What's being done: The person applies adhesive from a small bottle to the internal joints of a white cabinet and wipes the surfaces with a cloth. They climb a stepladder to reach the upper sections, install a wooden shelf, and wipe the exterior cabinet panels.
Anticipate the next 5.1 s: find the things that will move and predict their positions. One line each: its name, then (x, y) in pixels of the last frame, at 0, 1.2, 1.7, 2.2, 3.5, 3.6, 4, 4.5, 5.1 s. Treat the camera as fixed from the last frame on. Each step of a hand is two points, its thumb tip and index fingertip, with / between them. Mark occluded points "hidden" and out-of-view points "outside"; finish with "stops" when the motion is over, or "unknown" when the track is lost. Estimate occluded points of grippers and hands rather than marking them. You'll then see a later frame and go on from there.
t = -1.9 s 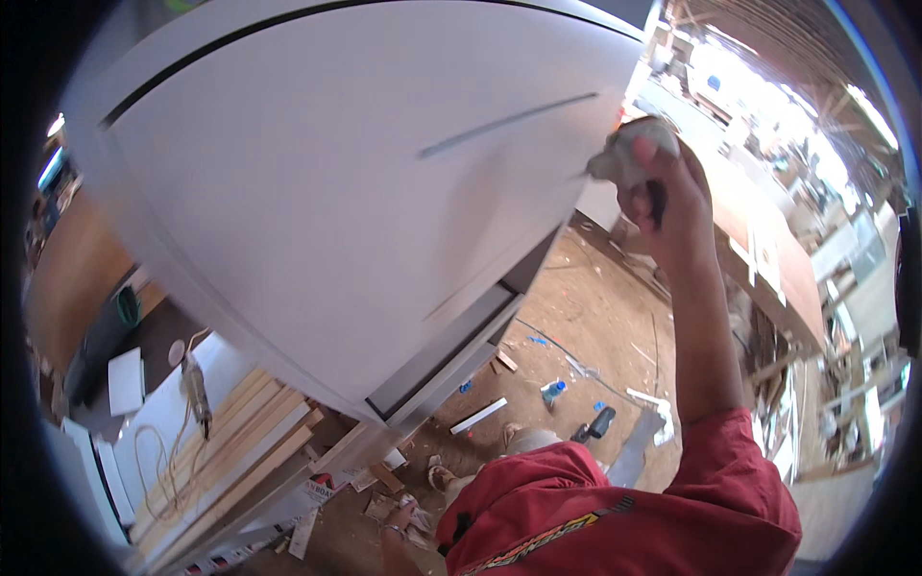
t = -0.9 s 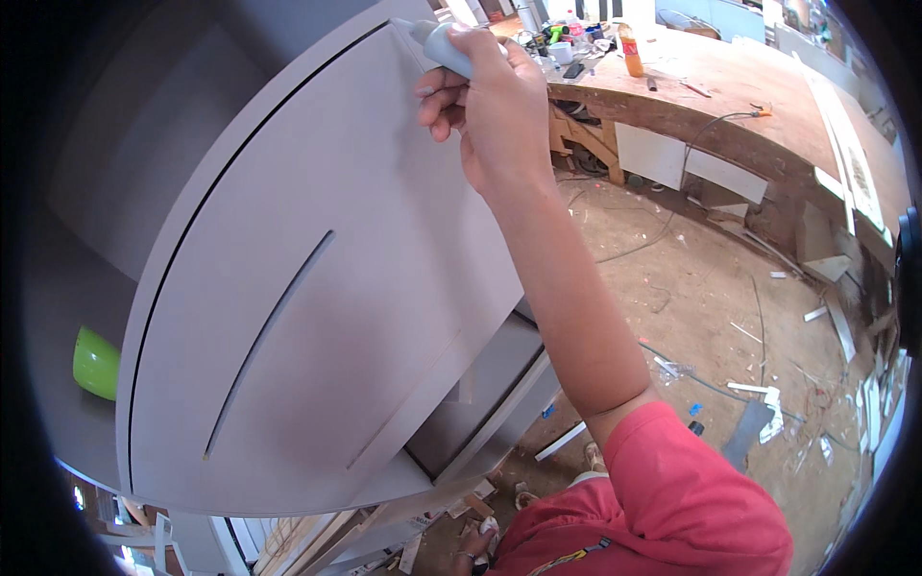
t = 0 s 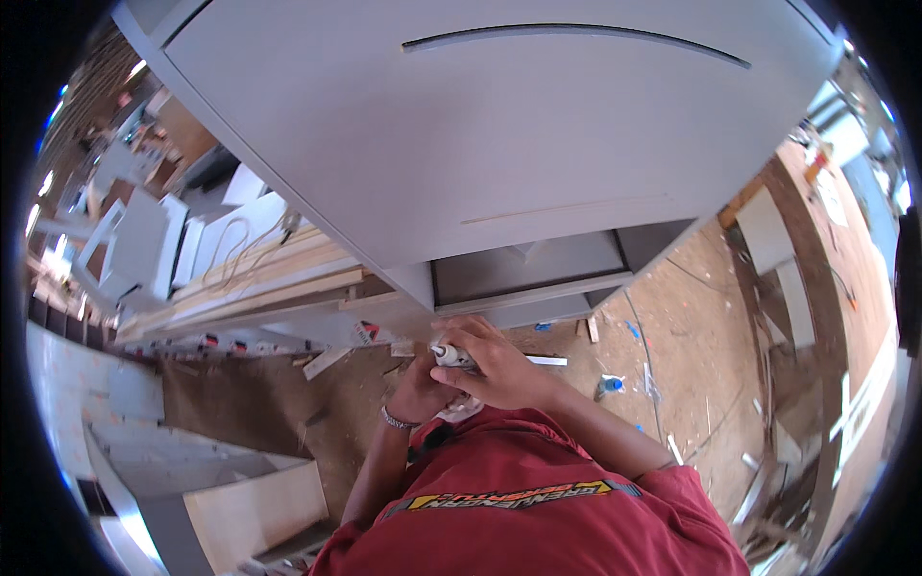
small white glue bottle: (452, 356) (340, 368) (443, 367) (534, 381) (523, 390) (519, 384) (746, 236) (823, 87) (817, 73)
stained white cloth: (460, 409) (340, 413) (421, 408) (502, 421) (472, 403) (474, 412) (477, 386) (532, 386) (535, 385)
white slotted cabinet door: (519, 130) (760, 414) (813, 404) (815, 363) (818, 292) stops
left hand: (466, 383)/(465, 357) (346, 380)/(355, 379) (446, 385)/(456, 382) (534, 403)/(538, 399) (466, 358)/(485, 338) (477, 373)/(495, 354) (486, 357)/(494, 345) (539, 369)/(539, 355) (539, 362)/(535, 353)
right hand: (442, 372)/(443, 336) (599, 446)/(583, 418) (711, 519)/(711, 496) (741, 519)/(746, 496) (514, 395)/(527, 382) (506, 386)/(518, 373) (756, 225)/(733, 231) (830, 89)/(802, 68) (825, 73)/(801, 54)

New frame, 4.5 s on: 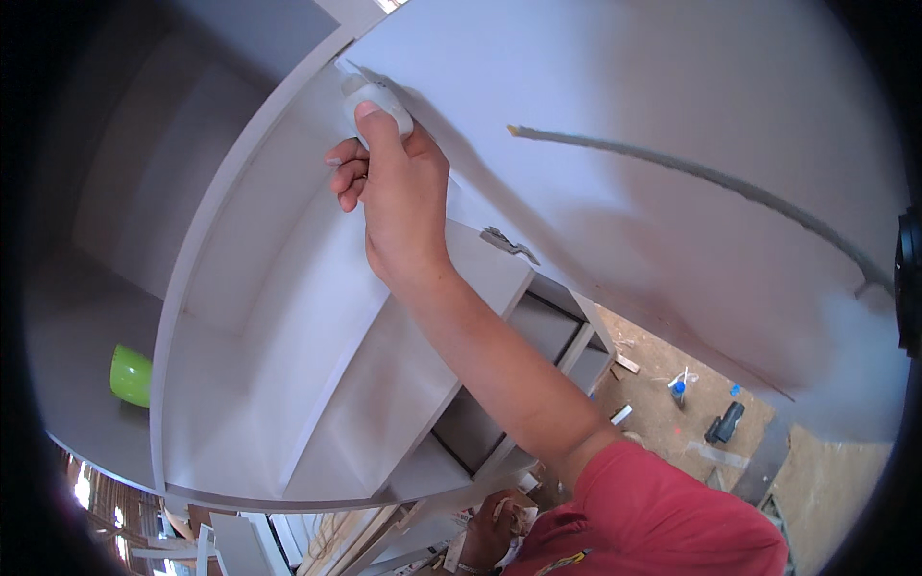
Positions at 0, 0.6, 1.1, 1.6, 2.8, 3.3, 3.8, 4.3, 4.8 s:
small white glue bottle: (375, 105) (365, 97) (360, 98) (365, 100) (300, 188) (220, 340) (197, 444) (195, 489) (197, 508)
stained white cloth: (519, 518) (522, 516) (527, 518) (528, 518) (510, 529) (459, 564) outside outside outside
left hand: (512, 506)/(512, 492) (510, 501)/(509, 492) (515, 503)/(514, 494) (520, 502)/(518, 492) (507, 518)/(504, 508) (455, 555)/(456, 545) outside/(431, 568) outside/(417, 575) outside
right hand: (366, 103)/(349, 132) (359, 89)/(337, 118) (355, 88)/(330, 119) (365, 89)/(346, 115) (298, 176)/(284, 200) (216, 333)/(218, 348) (190, 444)/(200, 445) (188, 488)/(198, 491) (194, 508)/(202, 513)

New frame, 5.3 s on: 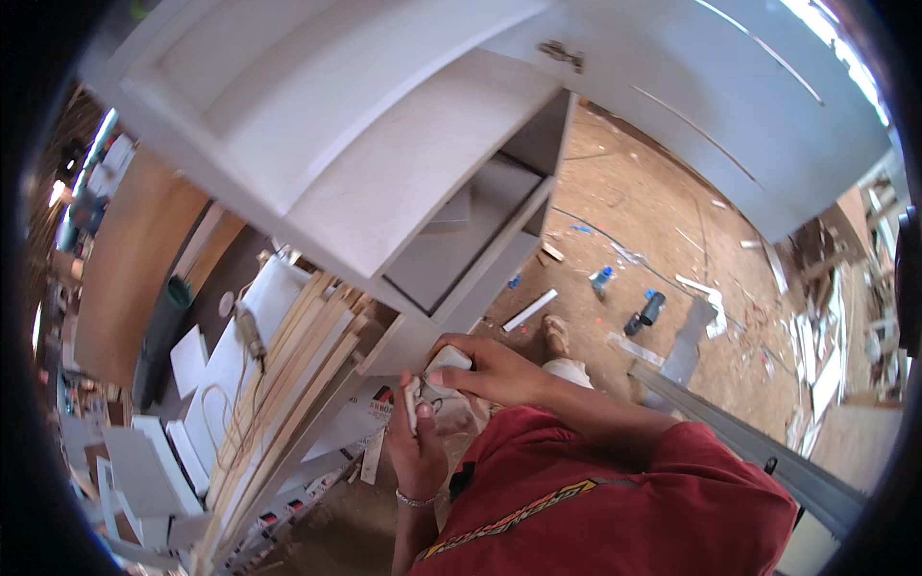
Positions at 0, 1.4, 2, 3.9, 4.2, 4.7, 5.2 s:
small white glue bottle: (448, 366) (579, 92) (577, 90) (497, 176) (448, 229) (409, 275) (477, 293)
stained white cloth: (448, 408) (433, 424) (434, 436) hidden hidden (392, 456) (419, 399)
left hand: (420, 409)/(401, 378) (421, 399)/(425, 403) (426, 410)/(428, 415) (414, 446)/(411, 446) (411, 451)/(409, 449) (398, 439)/(399, 438) (418, 386)/(421, 377)
right hand: (431, 376)/(430, 369) (576, 87)/(581, 93) (575, 85)/(579, 92) (490, 168)/(501, 171) (440, 223)/(455, 224) (400, 270)/(413, 272) (477, 280)/(470, 292)

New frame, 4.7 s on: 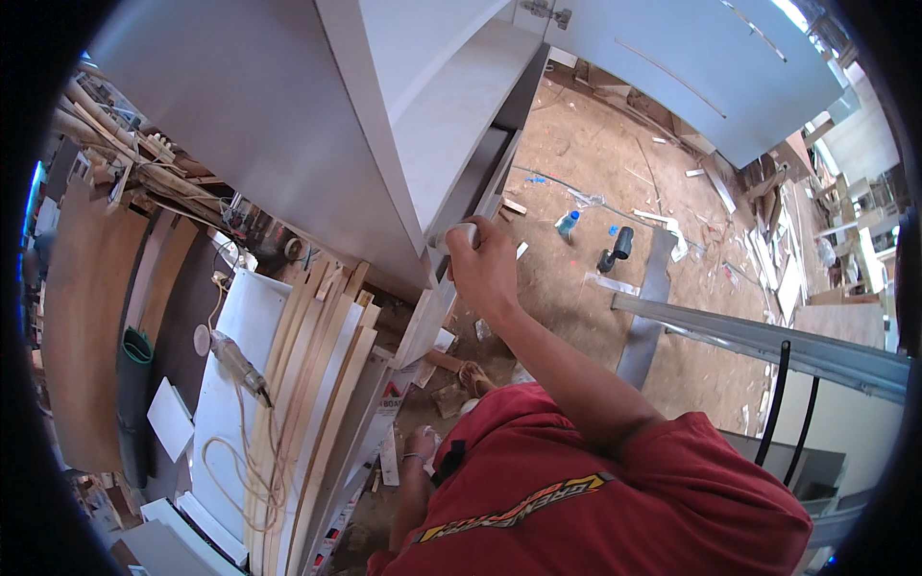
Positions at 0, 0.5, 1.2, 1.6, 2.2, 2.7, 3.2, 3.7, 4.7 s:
small white glue bottle: (460, 238) (535, 241) (580, 266) (575, 284) (581, 152) (546, 66) (544, 60) (545, 59) (607, 195)
stained white cloth: (431, 449) (461, 377) (550, 316) (519, 373) (520, 353) hidden hidden hidden hidden
left hand: (431, 429)/(430, 429) (459, 363)/(454, 354) (548, 310)/(539, 301) (528, 384)/(524, 370) (525, 362)/(525, 348) (517, 345)/(514, 335) stops
right hand: (455, 232)/(457, 234) (535, 228)/(524, 243) (583, 263)/(578, 267) (578, 278)/(573, 281) (579, 148)/(578, 147) (553, 65)/(540, 61) (551, 58)/(539, 56) (552, 58)/(539, 54) (599, 195)/(599, 190)

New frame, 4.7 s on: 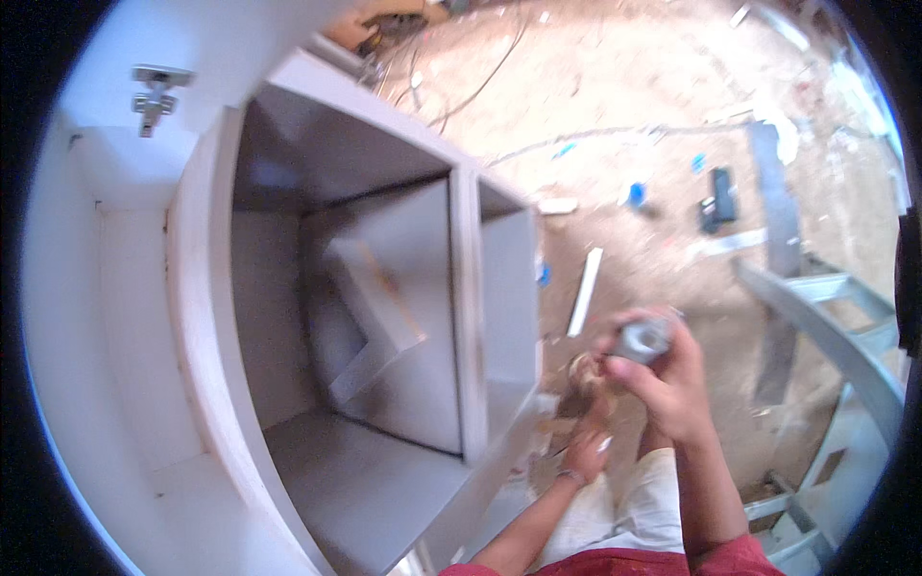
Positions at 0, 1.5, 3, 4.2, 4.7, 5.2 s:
small white glue bottle: (643, 340) (362, 153) (309, 93) (300, 249) (330, 449) (467, 557)
stained white cloth: hidden (558, 499) (599, 505) (588, 532) (597, 557) (543, 556)
left hand: (607, 448)/(606, 437) (546, 495)/(543, 482) (593, 486)/(590, 477) (585, 515)/(583, 508) (589, 546)/(583, 539) (524, 557)/(527, 543)
right hand: (615, 369)/(621, 325) (337, 137)/(365, 170) (302, 71)/(306, 95) (284, 230)/(296, 254) (313, 444)/(329, 442) (453, 557)/(458, 545)

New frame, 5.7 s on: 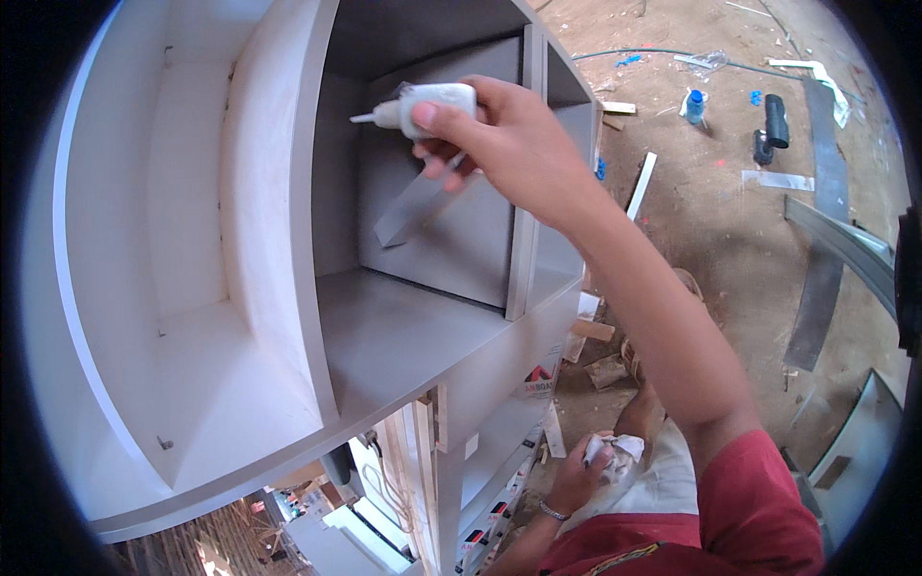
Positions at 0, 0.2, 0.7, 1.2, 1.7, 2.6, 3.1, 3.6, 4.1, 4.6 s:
small white glue bottle: (431, 111) (387, 102) (380, 110) (379, 126) (379, 257) (396, 385) (507, 492) (467, 509) (460, 544) (454, 549)
stained white cloth: (615, 456) (608, 449) (612, 452) (605, 456) (594, 465) (579, 479) (516, 513) (510, 524) (510, 543) (503, 551)
left hand: (607, 448)/(608, 438) (602, 442)/(599, 432) (605, 445)/(602, 435) (601, 448)/(598, 438) (590, 457)/(585, 447) (577, 471)/(576, 461) (512, 514)/(493, 473) (477, 516)/(463, 498) (455, 547)/(463, 524) (448, 550)/(455, 528)
right hand: (422, 116)/(433, 133) (381, 96)/(380, 118) (374, 104)/(371, 125) (369, 120)/(369, 135) (369, 255)/(377, 270) (394, 389)/(403, 384) (520, 492)/(513, 469) (400, 393)/(413, 369) (364, 382)/(374, 360) (362, 388)/(371, 359)

